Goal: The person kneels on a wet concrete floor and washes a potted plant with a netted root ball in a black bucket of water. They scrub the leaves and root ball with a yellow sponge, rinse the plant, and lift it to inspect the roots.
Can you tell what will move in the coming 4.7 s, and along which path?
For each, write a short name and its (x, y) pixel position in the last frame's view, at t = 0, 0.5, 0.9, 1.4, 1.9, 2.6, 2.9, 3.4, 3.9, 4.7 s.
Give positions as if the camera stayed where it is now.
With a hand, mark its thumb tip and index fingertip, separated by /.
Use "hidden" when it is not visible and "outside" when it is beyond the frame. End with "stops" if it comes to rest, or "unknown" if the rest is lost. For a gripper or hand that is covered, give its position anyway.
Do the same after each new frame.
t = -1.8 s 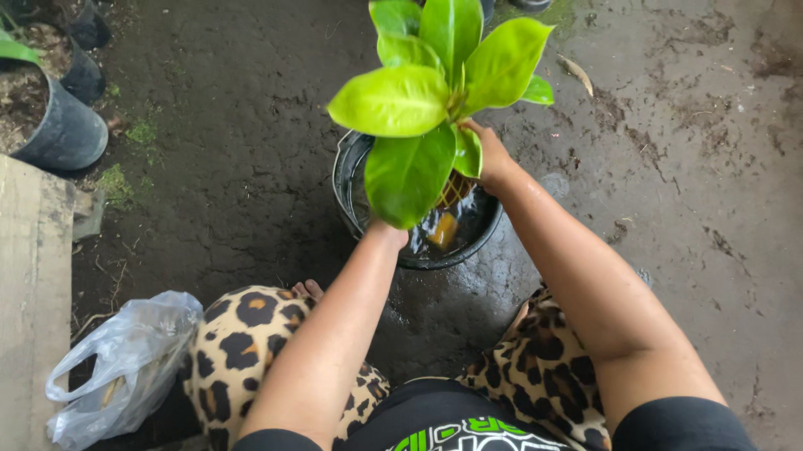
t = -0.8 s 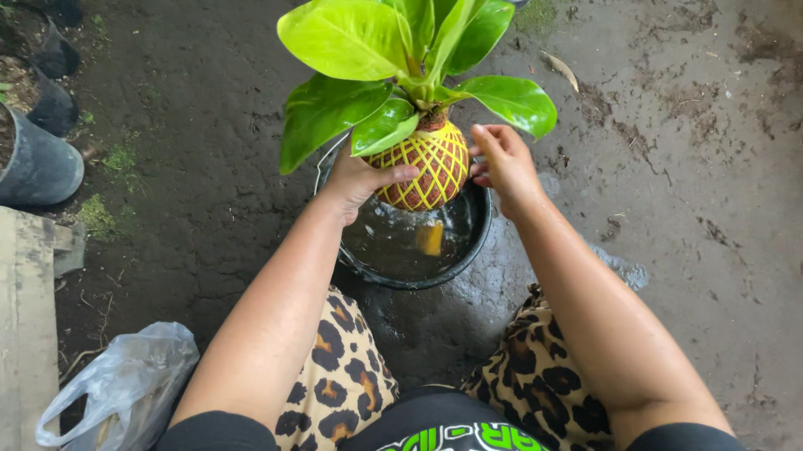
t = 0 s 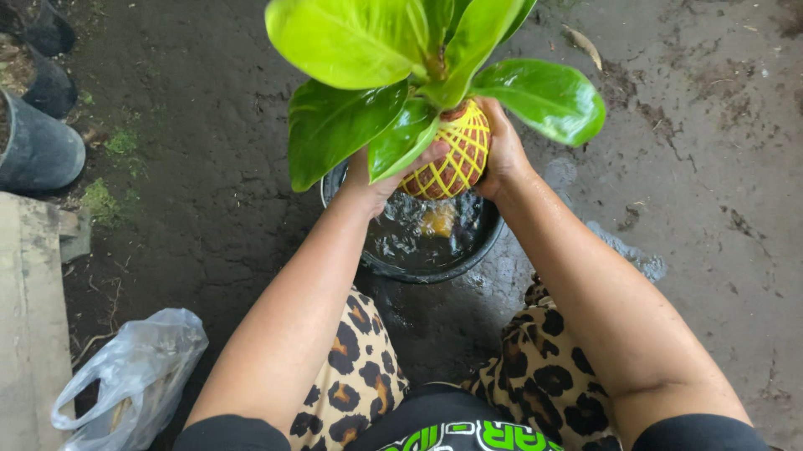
green plant with yellow-netted root ball: (442, 110) (439, 107) (444, 103) (437, 105) (436, 103) (439, 113) (438, 114) (438, 97) (464, 113) (447, 105)
left hand: (445, 152)/(423, 109) (433, 144)/(410, 103) (440, 141)/(415, 100) (426, 135)/(410, 98) (437, 179)/(410, 102) (441, 182)/(416, 109) (439, 183)/(416, 113) (428, 160)/(396, 96) (421, 143)/(372, 113) (392, 123)/(375, 104)
right hand: (484, 96)/(445, 102) (479, 90)/(443, 103) (479, 98)/(451, 100) (480, 92)/(450, 91) (435, 191)/(460, 92) (442, 219)/(473, 86) (437, 208)/(465, 100) (482, 135)/(476, 96) (488, 102)/(442, 114) (485, 112)/(452, 110)

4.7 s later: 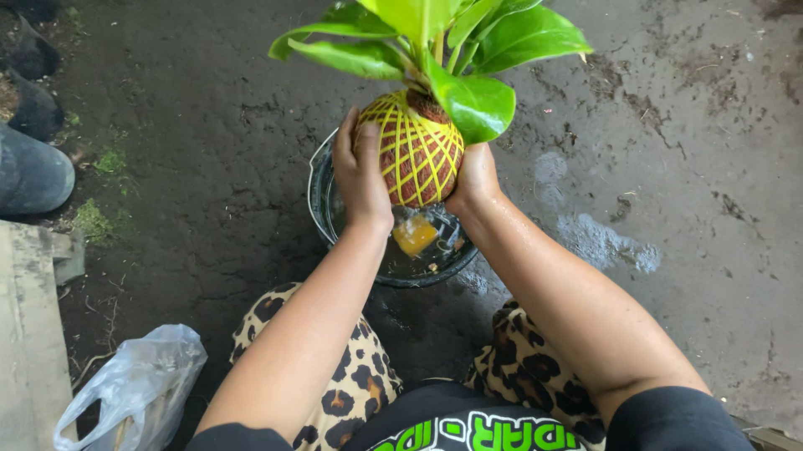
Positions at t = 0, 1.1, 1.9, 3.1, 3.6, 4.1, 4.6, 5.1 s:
green plant with yellow-netted root ball: (427, 106) (403, 90) (405, 89) (403, 123) (424, 126) (420, 118) (413, 124) (417, 125)
left hand: (371, 128)/(355, 109) (386, 128)/(356, 104) (413, 147)/(347, 103) (409, 189)/(370, 118) (421, 188)/(393, 115) (419, 172)/(393, 116) (433, 173)/(394, 132) (433, 173)/(397, 134)
right hand: (465, 112)/(433, 111) (404, 162)/(443, 82) (395, 170)/(445, 88) (410, 211)/(425, 104) (469, 106)/(426, 115) (461, 99)/(453, 94) (425, 128)/(416, 107) (427, 127)/(431, 122)

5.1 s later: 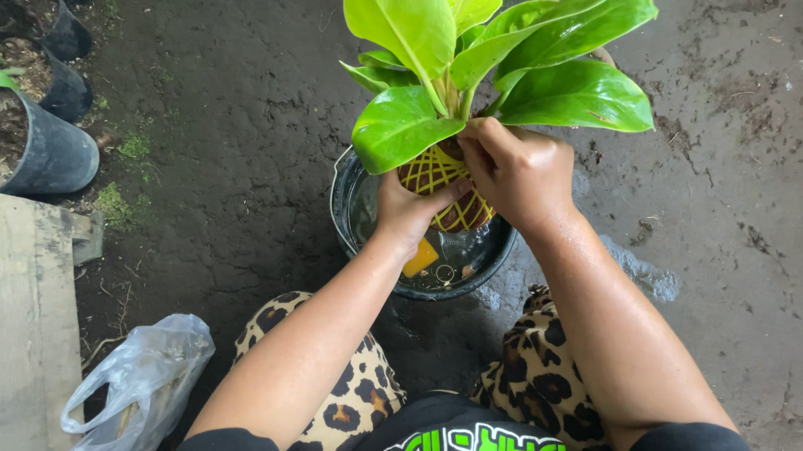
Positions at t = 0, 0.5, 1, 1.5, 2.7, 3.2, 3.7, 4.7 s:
left hand: (466, 185)/(430, 142) (466, 191)/(428, 144) (463, 185)/(426, 145) (466, 186)/(436, 141) (456, 177)/(416, 138) (454, 180)/(407, 131) (457, 182)/(410, 133) (465, 186)/(435, 146)
right hand: (466, 139)/(472, 135) (469, 142)/(470, 135) (455, 143)/(463, 132) (465, 134)/(472, 131) (461, 148)/(480, 145) (585, 97)/(599, 85) (556, 124)/(570, 119) (472, 127)/(476, 122)

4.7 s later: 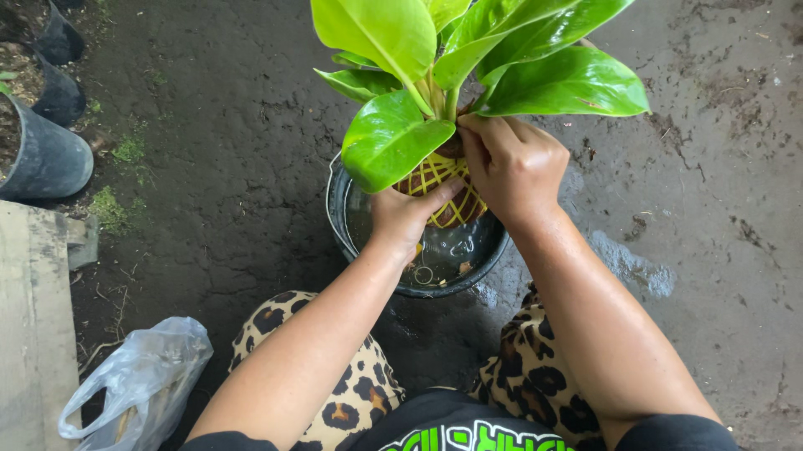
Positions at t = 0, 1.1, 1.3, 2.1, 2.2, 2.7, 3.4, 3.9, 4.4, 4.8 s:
green plant with yellow-netted root ball: (444, 138) (414, 129) (420, 139) (414, 155) (418, 160) (432, 178) (434, 183) (426, 173) (404, 160) (407, 169)
clear plastic cup: hidden hidden hidden (447, 206) (437, 200) (402, 152) (387, 158) (396, 182) (462, 214) (444, 231)
left hand: (459, 184)/(429, 145) (424, 174)/(373, 134) (428, 182)/(383, 141) (426, 191)/(380, 168) (433, 195)/(388, 171) (442, 215)/(404, 186) (443, 217)/(406, 188) (437, 208)/(395, 181) (416, 196)/(371, 170) (415, 207)/(385, 179)
right hand: (464, 126)/(468, 120) (445, 267)/(430, 227) (432, 258)/(420, 213) (482, 223)/(467, 172) (474, 212)/(471, 154) (478, 153)/(505, 106) (449, 157)/(490, 107) (495, 180)/(501, 131) (461, 216)/(485, 185) (443, 203)/(448, 197)

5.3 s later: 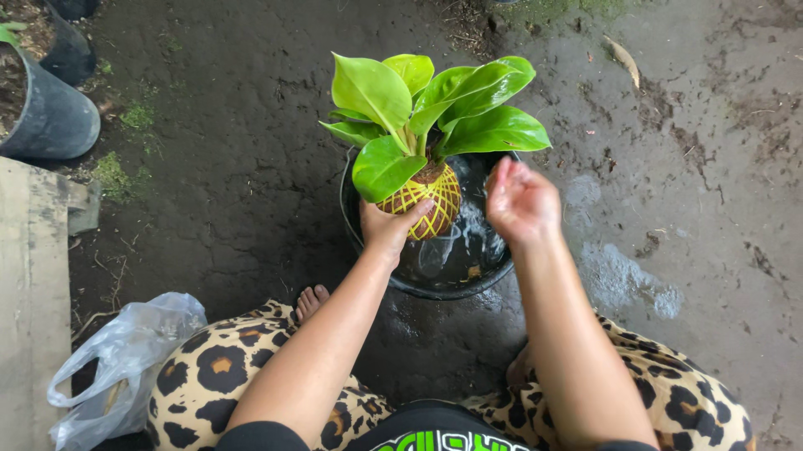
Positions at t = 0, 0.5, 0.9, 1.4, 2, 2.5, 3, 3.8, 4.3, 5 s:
green plant with yellow-netted root ball: (424, 167) (428, 172) (422, 174) (434, 179) (433, 180) (433, 181) (434, 180) (436, 181) (422, 172) (420, 169)
left hand: (432, 202)/(392, 172) (436, 205)/(397, 174) (429, 208)/(391, 176) (441, 216)/(401, 178) (437, 216)/(405, 182) (436, 217)/(409, 182) (437, 215)/(413, 182) (440, 220)/(400, 180) (429, 208)/(397, 177) (426, 205)/(388, 171)
right hand: (516, 160)/(520, 162) (499, 131)/(492, 139) (501, 170)/(511, 163) (441, 146)/(455, 114) (466, 136)/(474, 110) (483, 95)/(494, 79) (451, 127)/(465, 112) (424, 135)/(440, 109) (660, 140)/(614, 159) (502, 191)/(494, 196)

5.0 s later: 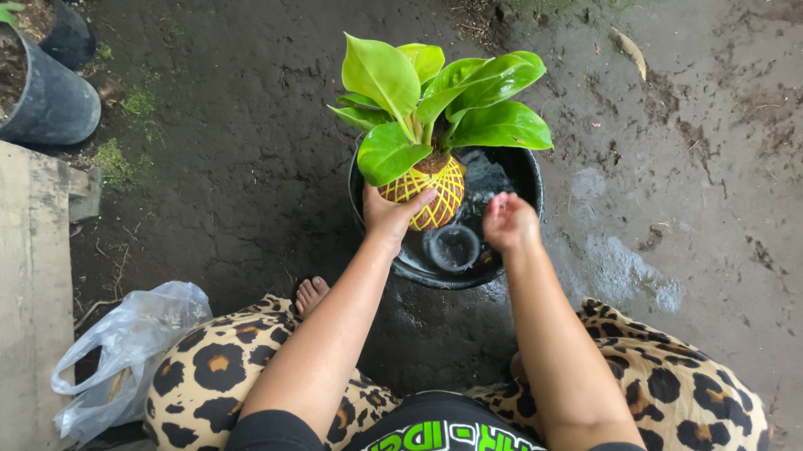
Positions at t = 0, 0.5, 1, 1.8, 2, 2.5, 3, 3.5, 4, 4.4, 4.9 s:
green plant with yellow-netted root ball: (428, 158) (433, 162) (438, 164) (487, 134) (521, 136) (503, 144) (492, 128) (486, 136) (483, 135) (477, 133) (480, 149)
left hand: (434, 194)/(395, 160) (439, 197)/(399, 161) (441, 201)/(407, 164) (484, 188)/(454, 123) (504, 192)/(486, 123) (500, 179)/(483, 139) (487, 163)/(464, 114) (487, 170)/(461, 124) (485, 168)/(463, 123) (478, 165)/(446, 119) (420, 142)/(425, 134)
right hand: (510, 181)/(502, 186) (487, 40)/(467, 72) (486, 88)/(477, 94) (542, 98)/(480, 113) (571, 92)/(492, 101) (543, 124)/(502, 125) (551, 120)/(494, 128) (544, 134)/(482, 145) (541, 132)/(486, 132) (538, 135)/(479, 137) (526, 132)/(497, 130)

